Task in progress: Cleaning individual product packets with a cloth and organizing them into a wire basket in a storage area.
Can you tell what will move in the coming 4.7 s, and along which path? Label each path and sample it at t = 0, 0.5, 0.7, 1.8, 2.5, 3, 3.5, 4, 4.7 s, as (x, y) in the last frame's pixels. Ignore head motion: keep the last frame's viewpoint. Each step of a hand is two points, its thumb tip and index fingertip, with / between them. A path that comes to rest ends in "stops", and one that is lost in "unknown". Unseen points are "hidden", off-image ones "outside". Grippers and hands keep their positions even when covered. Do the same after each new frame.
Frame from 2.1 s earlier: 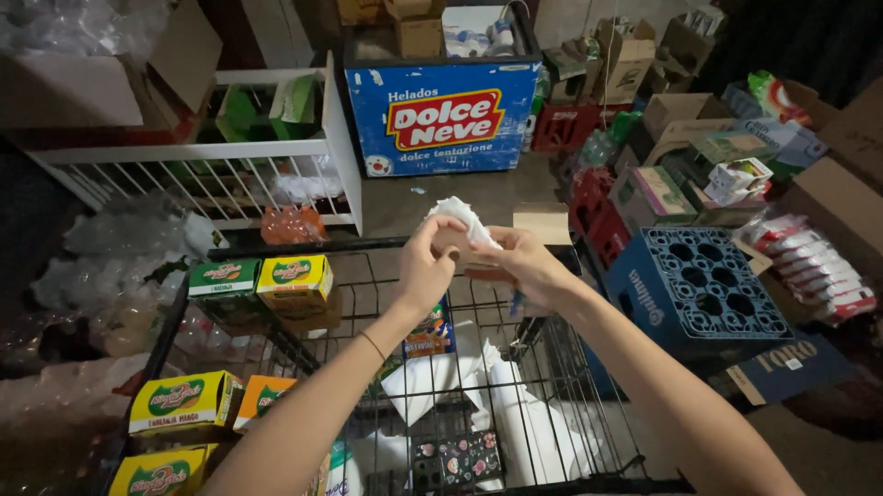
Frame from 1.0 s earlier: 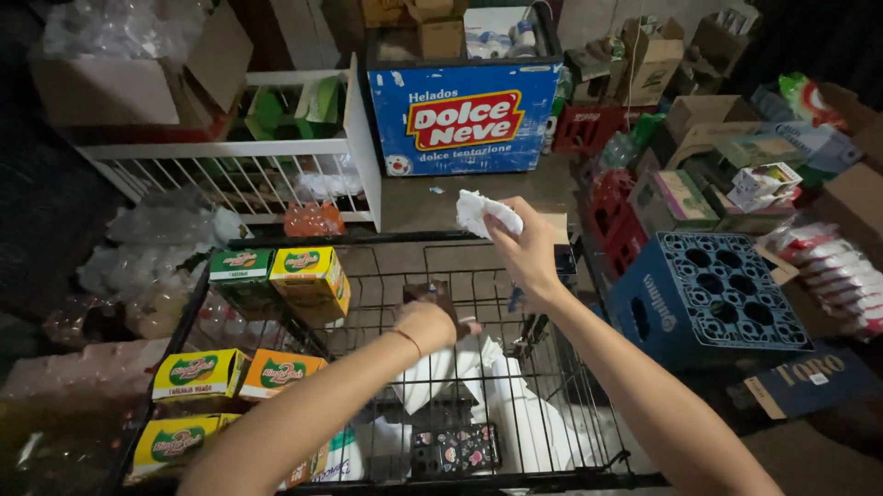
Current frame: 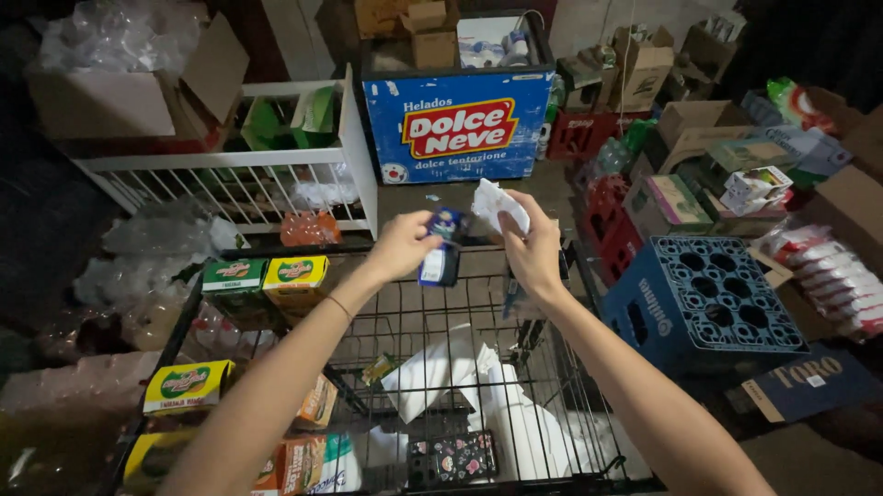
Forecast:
white wiping cloth: (497, 207) (450, 217) (447, 212) (417, 246) (431, 233) (428, 231) (454, 215) (444, 238) (483, 238)
blue drink mix packet: (443, 248) (413, 217) (412, 218) (398, 217) (420, 213) (427, 222) (434, 249) (429, 231) (429, 232)
left hand: (444, 245)/(446, 230) (410, 214)/(403, 207) (415, 214)/(416, 211) (375, 214)/(402, 217) (376, 212)/(435, 210) (374, 215)/(444, 217) (390, 213)/(452, 215) (386, 210)/(458, 219) (426, 218)/(434, 229)
right hand: (500, 214)/(496, 193) (472, 235)/(444, 211) (478, 236)/(441, 213) (431, 276)/(400, 261) (441, 268)/(410, 244) (446, 268)/(406, 243) (469, 250)/(444, 216) (410, 272)/(436, 213) (445, 240)/(453, 230)

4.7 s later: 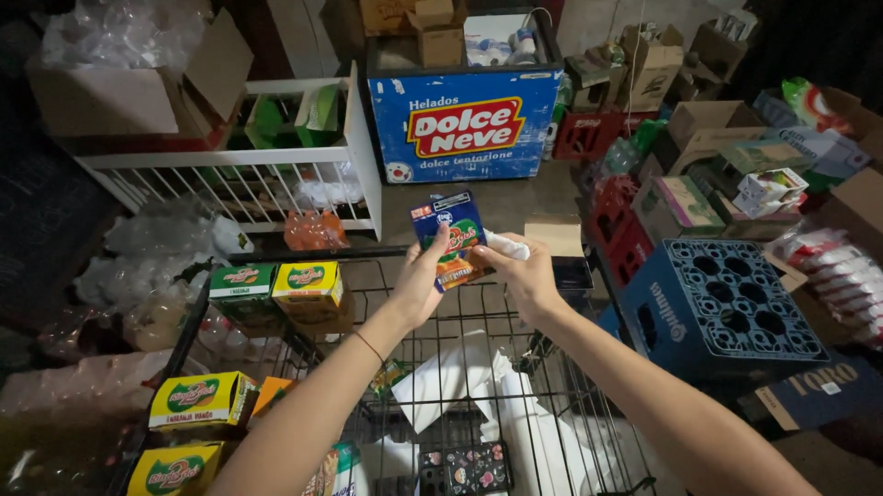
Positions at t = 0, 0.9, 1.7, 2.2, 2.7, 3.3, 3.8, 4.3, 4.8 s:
white wiping cloth: (506, 247) (461, 243) (446, 255) (459, 242) (466, 234) (478, 220) (517, 216) (496, 224) (477, 235)
blue drink mix packet: (453, 241) (417, 223) (435, 226) (443, 225) (442, 233) (462, 273) (469, 266) (475, 267) (478, 274)
left hand: (447, 225)/(454, 236) (390, 205)/(418, 206) (395, 215)/(448, 215) (396, 219)/(454, 219) (396, 217)/(459, 220) (445, 227)/(477, 224) (464, 238)/(470, 247) (469, 236)/(479, 245) (473, 245)/(469, 280)
right hand: (465, 248)/(475, 237) (462, 275)/(436, 257) (447, 289)/(419, 269) (466, 283)/(433, 253) (465, 270)/(440, 243) (482, 253)/(459, 222) (521, 221)/(540, 191) (499, 239)/(505, 231) (481, 256)/(490, 246)

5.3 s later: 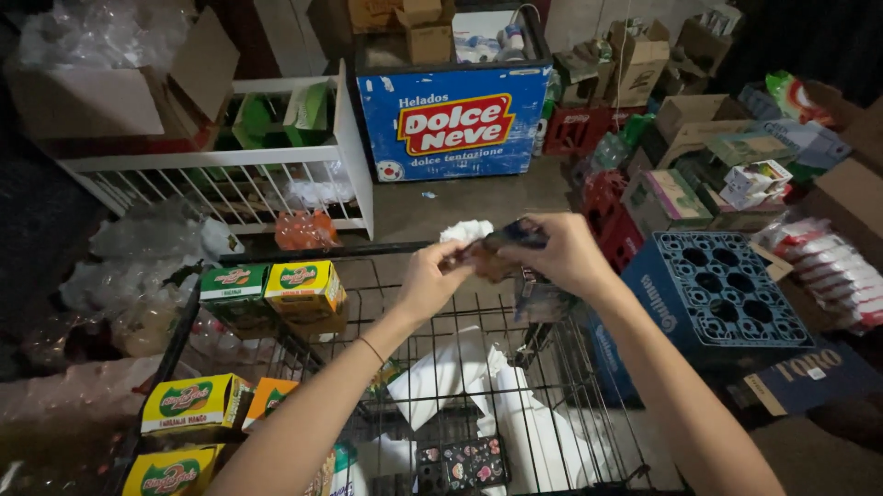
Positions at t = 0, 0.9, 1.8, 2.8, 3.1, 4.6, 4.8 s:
white wiping cloth: (465, 234) (465, 243) (467, 251) (475, 276) (477, 283) (242, 218) (255, 219)
blue drink mix packet: (502, 248) (540, 261) hidden hidden hidden hidden hidden
blue drink mix box: (545, 289) (545, 289) (545, 289) (537, 284) (535, 284) (362, 289) (362, 289)
left hand: (482, 268)/(475, 254) (452, 229)/(472, 237) (454, 233)/(475, 243) (477, 260)/(486, 277) (488, 264)/(490, 284) (259, 227)/(275, 212) (268, 230)/(287, 219)
right hand: (497, 258)/(510, 243) (530, 256)/(534, 258) (528, 219)/(546, 190) (554, 308)/(560, 281) (555, 290)/(553, 267) (306, 355)/(311, 331) (269, 432)/(305, 399)

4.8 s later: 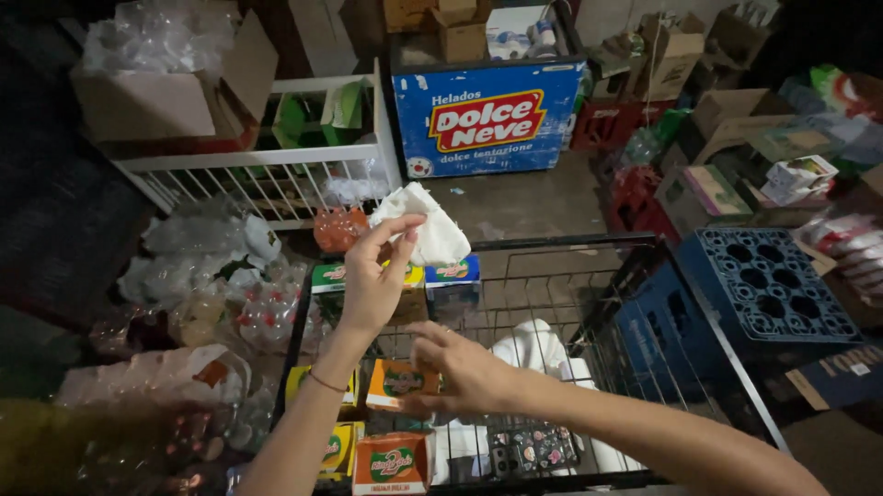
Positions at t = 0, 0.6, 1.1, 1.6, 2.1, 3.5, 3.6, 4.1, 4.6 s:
white wiping cloth: (425, 225) (445, 238) (506, 261) (568, 354) (539, 436) stops
orange drink mix box: (402, 384) (427, 391) (557, 312) (596, 294) (600, 293) (604, 298) (600, 302) (618, 273) (625, 273)
left hand: (413, 233)/(425, 222) (436, 243)/(446, 232) (488, 277)/(515, 273) (562, 362)/(572, 377) (536, 410)/(556, 426) (574, 312)/(579, 312) (574, 315)/(580, 314) (578, 318)/(585, 316) (568, 314)/(575, 312)
right hand: (406, 408)/(428, 380) (444, 383)/(436, 379) (588, 300)/(578, 282) (605, 277)/(598, 278) (609, 291)/(594, 271) (596, 270)/(603, 265) (602, 283)/(598, 282) (635, 243)/(631, 241) (640, 262)/(635, 259)

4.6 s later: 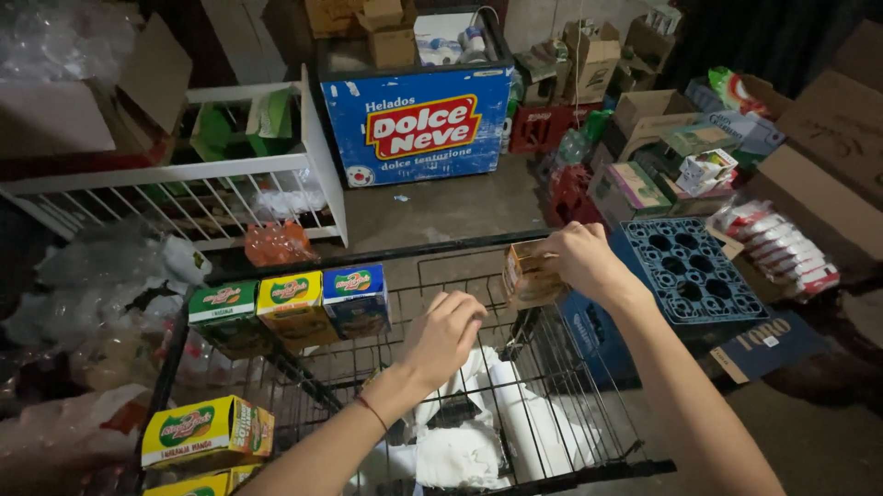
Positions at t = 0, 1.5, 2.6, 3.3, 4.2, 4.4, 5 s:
orange drink mix packet: hidden (424, 303) (418, 321) (403, 321) stops
orange drink mix packet: hidden hidden hidden hidden (528, 247) (519, 242) (452, 282)
left hand: (476, 321)/(484, 319) (432, 299)/(453, 271) (445, 362)/(443, 331) (445, 380)/(442, 348) (440, 357)/(442, 347) (465, 306)/(446, 273) (445, 283)/(446, 305)
right hand: (548, 261)/(545, 259) (476, 260)/(482, 258) (464, 321)/(456, 317) (553, 260)/(543, 257) (548, 233)/(536, 231) (534, 222)/(518, 221) (471, 291)/(471, 284)

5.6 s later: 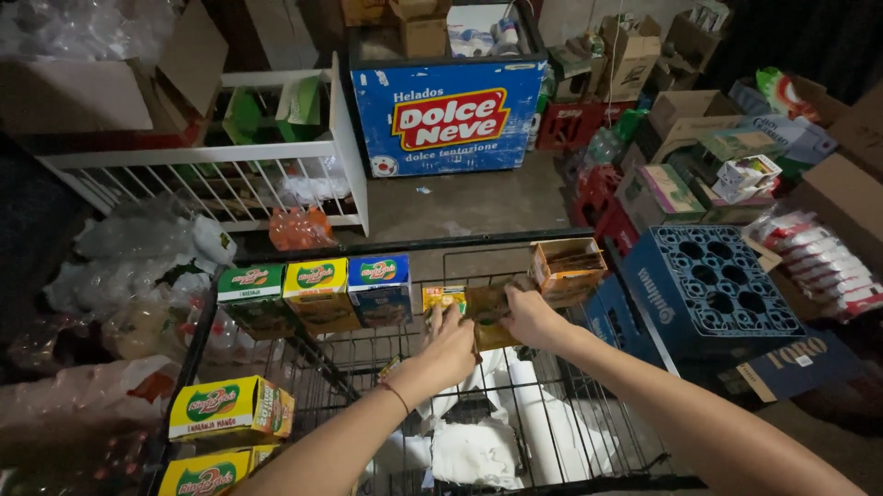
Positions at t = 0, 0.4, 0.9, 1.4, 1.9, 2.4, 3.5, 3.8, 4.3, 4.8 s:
orange drink mix packet: hidden hidden hidden hidden hidden (510, 252) (458, 338) (464, 336) (460, 318) (462, 322)
orange drink mix packet: hidden hidden hidden hidden hidden hidden hidden hidden (563, 251) (506, 286)
left hand: (471, 361)/(467, 330) (458, 365)/(464, 328) (450, 353)/(467, 323) (460, 334)/(470, 311) (456, 326)/(472, 306) (490, 290)/(482, 248) (444, 332)/(447, 296) (454, 336)/(464, 306) (457, 369)/(457, 350) (476, 354)/(456, 301)
right hand: (498, 321)/(505, 296) (520, 334)/(506, 307) (519, 330)/(502, 314) (586, 257)/(578, 250) (572, 252)/(563, 241) (541, 240)/(521, 234) (583, 259)/(578, 257) (585, 258)/(574, 257) (587, 235)/(571, 240) (520, 253)/(511, 247)

